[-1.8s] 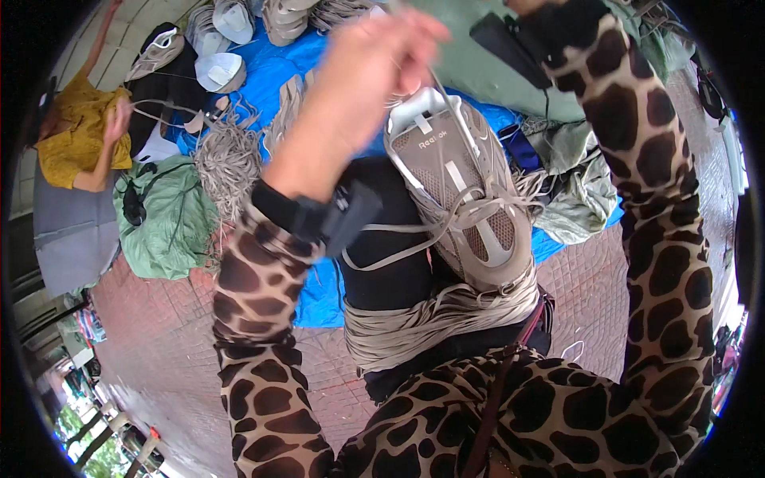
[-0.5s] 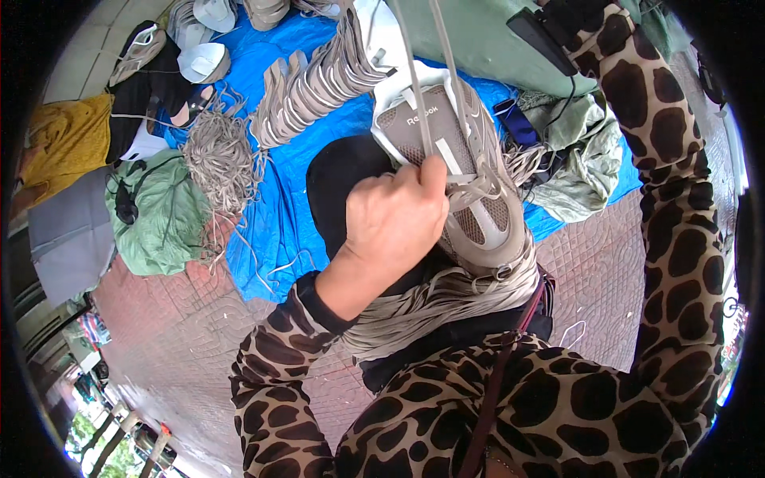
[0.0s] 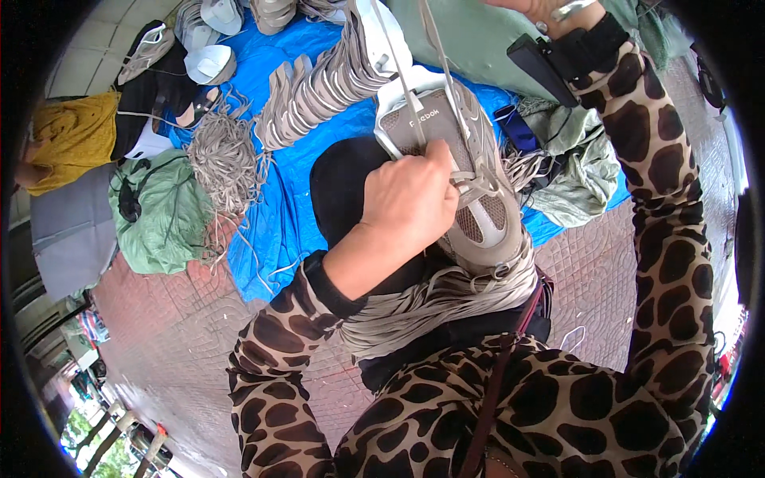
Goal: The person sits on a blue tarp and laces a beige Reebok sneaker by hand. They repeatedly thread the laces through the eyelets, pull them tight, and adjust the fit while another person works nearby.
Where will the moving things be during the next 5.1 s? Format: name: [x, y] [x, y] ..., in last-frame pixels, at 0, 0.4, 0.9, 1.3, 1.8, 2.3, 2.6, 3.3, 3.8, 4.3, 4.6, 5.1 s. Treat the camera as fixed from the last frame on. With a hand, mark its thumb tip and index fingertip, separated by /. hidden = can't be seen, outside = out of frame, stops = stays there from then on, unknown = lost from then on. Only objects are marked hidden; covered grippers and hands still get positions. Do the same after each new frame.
beige Reebok sneaker upper: [460, 170] [466, 174] [465, 175] [460, 175] [476, 167] [457, 172] stops
flat beige shoelace: [466, 177] [477, 180] [478, 191] [467, 181] [489, 168] [463, 180] [464, 187] [458, 179] [456, 177] [455, 180] stops
left hand: [440, 179]/[433, 169] [447, 177]/[434, 178] [435, 234]/[441, 224] [436, 201]/[449, 185] [484, 210]/[482, 187] [430, 76]/[447, 101] [375, 47]/[390, 73] [179, 265]/[179, 273] [171, 314]/[170, 307] [383, 181]/[386, 179] [405, 198]/[401, 200] [416, 196]/[408, 202]
right hand: outside outside outside outside outside outside [481, 66]/[465, 82] unknown

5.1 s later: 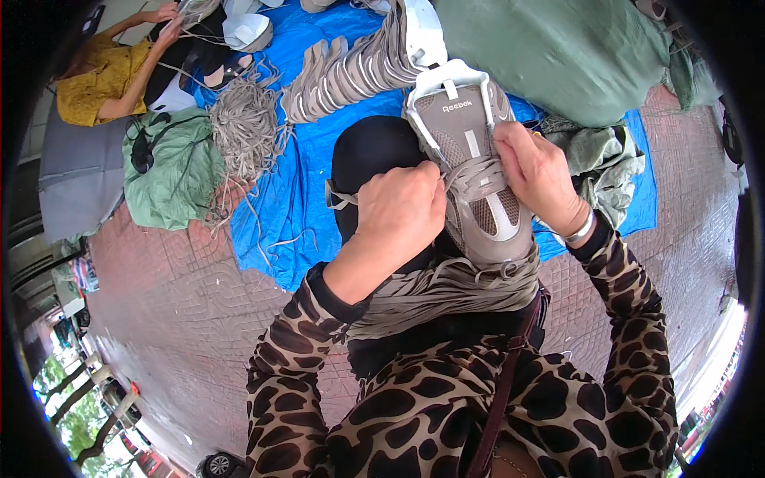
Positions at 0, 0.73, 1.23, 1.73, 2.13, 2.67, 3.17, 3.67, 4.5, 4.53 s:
beige Reebok sneaker upper: [475, 165] [484, 169] [479, 168] [479, 168] [479, 168] [480, 172] [491, 172] [490, 171] [481, 168] [482, 166]
flat beige shoelace: [473, 177] [481, 177] [483, 171] [476, 170] [470, 170] [480, 170] [495, 168] [498, 168] [484, 173] [483, 172]
left hand: [437, 183]/[428, 188] [440, 184]/[428, 170] [451, 136]/[446, 139] [445, 19]/[452, 32] outside [446, 170]/[440, 164] [455, 172]/[455, 165] [458, 174]/[459, 161] [433, 185]/[437, 171] [435, 182]/[440, 166]
right hand: [501, 146]/[501, 136] [526, 160]/[516, 144] [490, 100]/[487, 97] outside outside outside outside outside outside outside

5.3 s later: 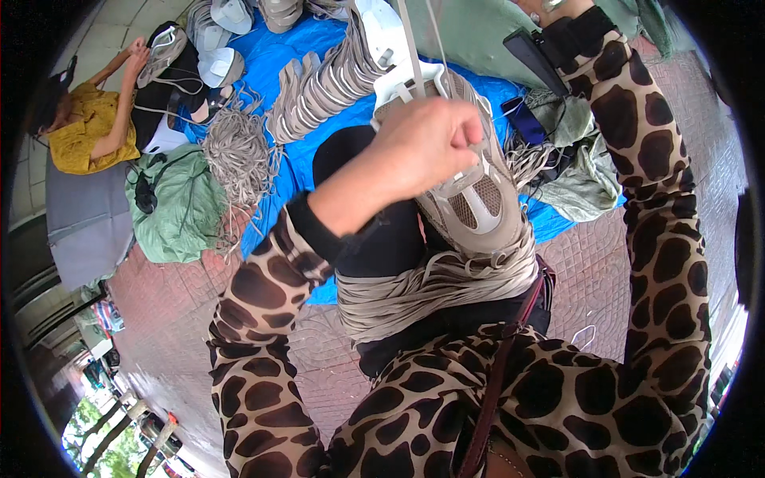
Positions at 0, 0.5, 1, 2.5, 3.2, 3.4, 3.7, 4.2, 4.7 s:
beige Reebok sneaker upper: [464, 177] [450, 158] [450, 158] [450, 158] [442, 155] stops
flat beige shoelace: [457, 179] [450, 163] [445, 163] [442, 161] [455, 160] [452, 158] [449, 160] [446, 162] [444, 165]
left hand: [470, 159]/[465, 146] [439, 74]/[449, 77] [363, 10]/[408, 34] [355, 155]/[368, 159] [407, 179]/[399, 188] [405, 179]/[396, 185] [407, 172]/[396, 180] [404, 178]/[397, 155] [401, 175]/[402, 150]
right hand: outside outside outside/[429, 5] [506, 148]/[501, 144] [660, 95]/[659, 95] [659, 89]/[653, 85] [579, 85]/[561, 76] [493, 126]/[498, 122] [476, 114]/[473, 101]

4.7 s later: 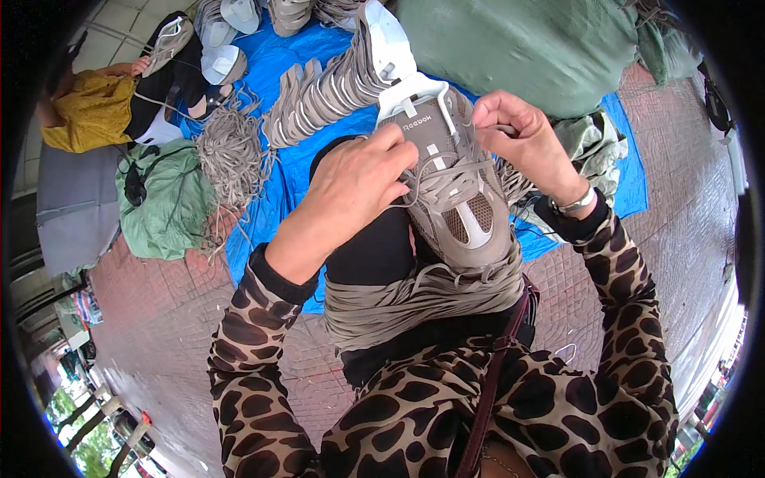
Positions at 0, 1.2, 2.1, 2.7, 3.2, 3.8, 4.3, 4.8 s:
flat beige shoelace: [445, 182] [448, 181] [436, 180] [434, 183] [447, 178] [460, 170] [459, 171] [444, 176]
left hand: [402, 189]/[405, 164] [402, 188]/[398, 177] [372, 48]/[373, 49] outside [416, 177]/[405, 169] [445, 170]/[434, 170] [449, 192]/[438, 192] [400, 181]/[406, 164]
right hand: [479, 135]/[477, 122] [470, 138]/[458, 125] [383, 46]/[376, 63] [387, 78]/[381, 95] outside outside outside/[418, 9] outside

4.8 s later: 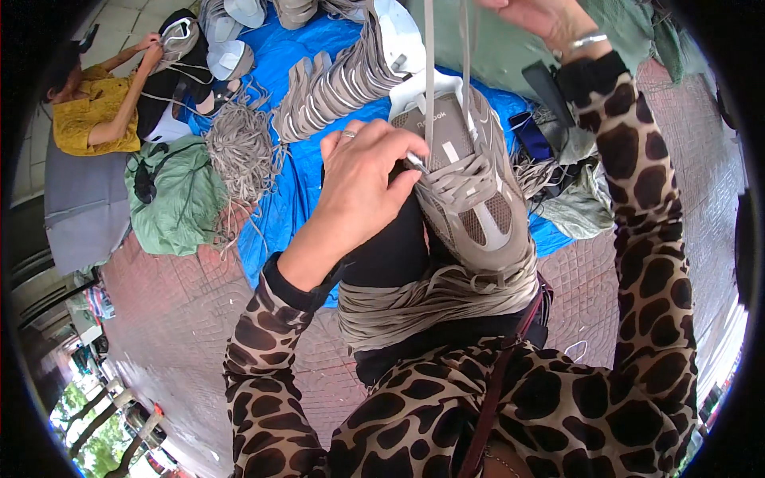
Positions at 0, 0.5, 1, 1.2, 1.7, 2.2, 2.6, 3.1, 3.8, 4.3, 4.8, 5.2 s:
flat beige shoelace: [459, 177] [472, 178] [469, 184] [471, 182] [469, 179] [479, 156] [457, 181] [455, 192] [433, 205] [454, 180] stops
left hand: [413, 180]/[419, 163] [445, 166]/[446, 152] [439, 176]/[475, 154] [442, 184]/[473, 160] [447, 177]/[444, 167] [481, 185]/[482, 172] [417, 106]/[422, 102] [498, 44]/[500, 91] [353, 138]/[342, 77] [436, 179]/[425, 172] [437, 193]/[421, 184] [428, 183]/[416, 182]
right hand: outside outside outside outside outside outside outside [457, 9]/[448, 40] [384, 166]/[419, 184] [477, 151]/[479, 138] [468, 152]/[480, 140] [475, 148]/[466, 141]

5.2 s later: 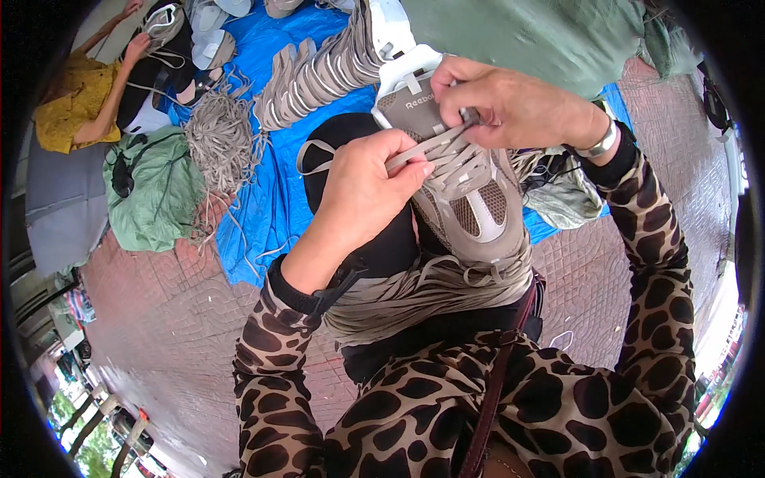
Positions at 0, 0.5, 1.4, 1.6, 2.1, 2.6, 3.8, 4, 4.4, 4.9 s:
beige Reebok sneaker upper: [454, 158] [450, 158] [454, 158] [451, 159] [451, 161] [462, 171] [454, 150] stops
flat beige shoelace: [454, 158] [450, 159] [452, 160] [442, 161] [440, 161] [448, 165] [451, 153] [449, 157] [445, 145] [452, 138]
left hand: [424, 165]/[412, 164] [419, 156]/[410, 160] [428, 139]/[423, 139] [416, 142]/[414, 142] [433, 142]/[428, 141] [435, 128]/[423, 136] [340, 167]/[323, 179] [290, 171]/[277, 181] [220, 215]/[225, 243] [497, 194]/[464, 192]
right hand: [475, 130]/[466, 122] [455, 137]/[460, 137] [453, 120]/[447, 129] [474, 151]/[456, 133] [476, 151]/[452, 140] [456, 135]/[456, 117] [573, 104]/[562, 92] [459, 112]/[437, 99] [595, 13]/outside [501, 169]/[487, 146]

